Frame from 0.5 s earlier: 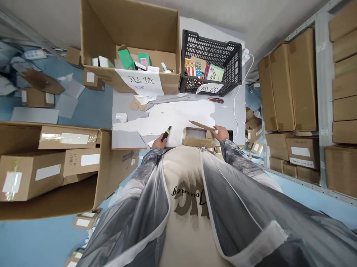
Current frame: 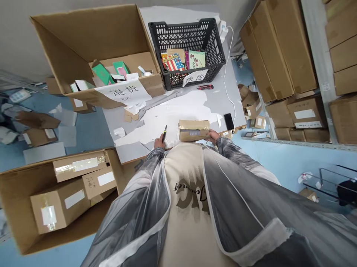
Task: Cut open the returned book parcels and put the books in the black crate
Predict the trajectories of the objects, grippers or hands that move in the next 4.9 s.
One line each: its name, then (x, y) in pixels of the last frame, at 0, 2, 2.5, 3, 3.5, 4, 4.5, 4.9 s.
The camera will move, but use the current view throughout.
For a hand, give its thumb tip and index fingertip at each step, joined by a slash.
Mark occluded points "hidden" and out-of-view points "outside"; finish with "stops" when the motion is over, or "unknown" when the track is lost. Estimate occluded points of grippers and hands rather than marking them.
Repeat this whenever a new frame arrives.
small taped cardboard parcel: (194, 131) (193, 132) (196, 120) (191, 116) (190, 116) (191, 117) (193, 117) (195, 117)
yellow and black utility knife: (164, 135) (166, 130) (167, 130) (167, 130) (169, 133) (159, 134) (176, 145) (151, 131)
left hand: (164, 143)/(162, 135) (187, 126)/(179, 126) unknown
right hand: (203, 134)/(203, 132) (203, 115)/(204, 124) (208, 108)/(205, 116) (199, 112)/(199, 110) (199, 109)/(201, 111) (199, 112)/(201, 114) (203, 112)/(205, 114) (205, 113)/(206, 114)

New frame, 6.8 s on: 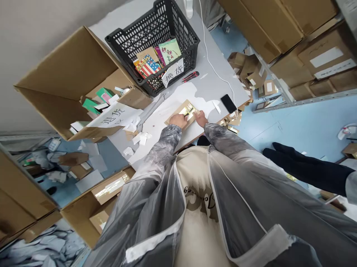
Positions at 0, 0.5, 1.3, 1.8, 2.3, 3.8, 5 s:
small taped cardboard parcel: hidden (182, 118) (180, 120) (179, 124) (178, 124) (184, 126) (179, 123)
yellow and black utility knife: (186, 116) (180, 123) (169, 134) (166, 139) (167, 136) (167, 140) hidden
left hand: (189, 117)/(185, 119) (179, 125)/(174, 128) (171, 134)/(169, 138) (163, 144)/(165, 145) (167, 141)/(170, 142) (166, 141)/(167, 143) unknown

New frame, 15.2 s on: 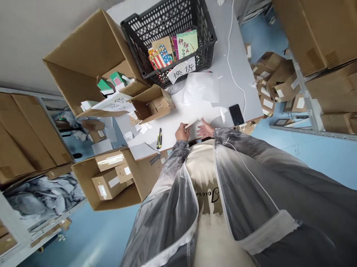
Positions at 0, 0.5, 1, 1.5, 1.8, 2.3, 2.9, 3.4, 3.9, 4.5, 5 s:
book with orange title and lavender back: (192, 127) (188, 127) (175, 131) (171, 141) (172, 140) (168, 143) (181, 144) (184, 135) (181, 120) (176, 108) (172, 78)
left hand: (188, 128)/(188, 125) (183, 131)/(179, 128) (158, 148)/(156, 135) (147, 164)/(165, 150) (139, 170)/(158, 152) (144, 170)/(158, 153) (154, 178)/(158, 157) (156, 150)/(162, 133) unknown
right hand: (198, 117)/(198, 129) (190, 139)/(189, 134) (167, 153)/(171, 142) (153, 184)/(145, 171) (157, 172)/(169, 163) (158, 186)/(147, 176) (175, 181)/(175, 164) (178, 160)/(173, 151) (180, 110)/(183, 105) (172, 92)/(173, 96) (169, 67)/(169, 68)

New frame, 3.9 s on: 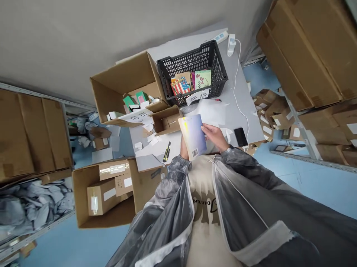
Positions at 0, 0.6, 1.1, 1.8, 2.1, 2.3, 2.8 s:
book with orange title and lavender back: (192, 136) (189, 125) (188, 101) (198, 78) stops
white foam wrapping sheet: (212, 113) (212, 113) (212, 113) (212, 113) (209, 116) (208, 119) (200, 126)
right hand: (198, 127)/(199, 123) (192, 112)/(190, 114) (193, 94)/(190, 94) (224, 89)/(215, 91) unknown

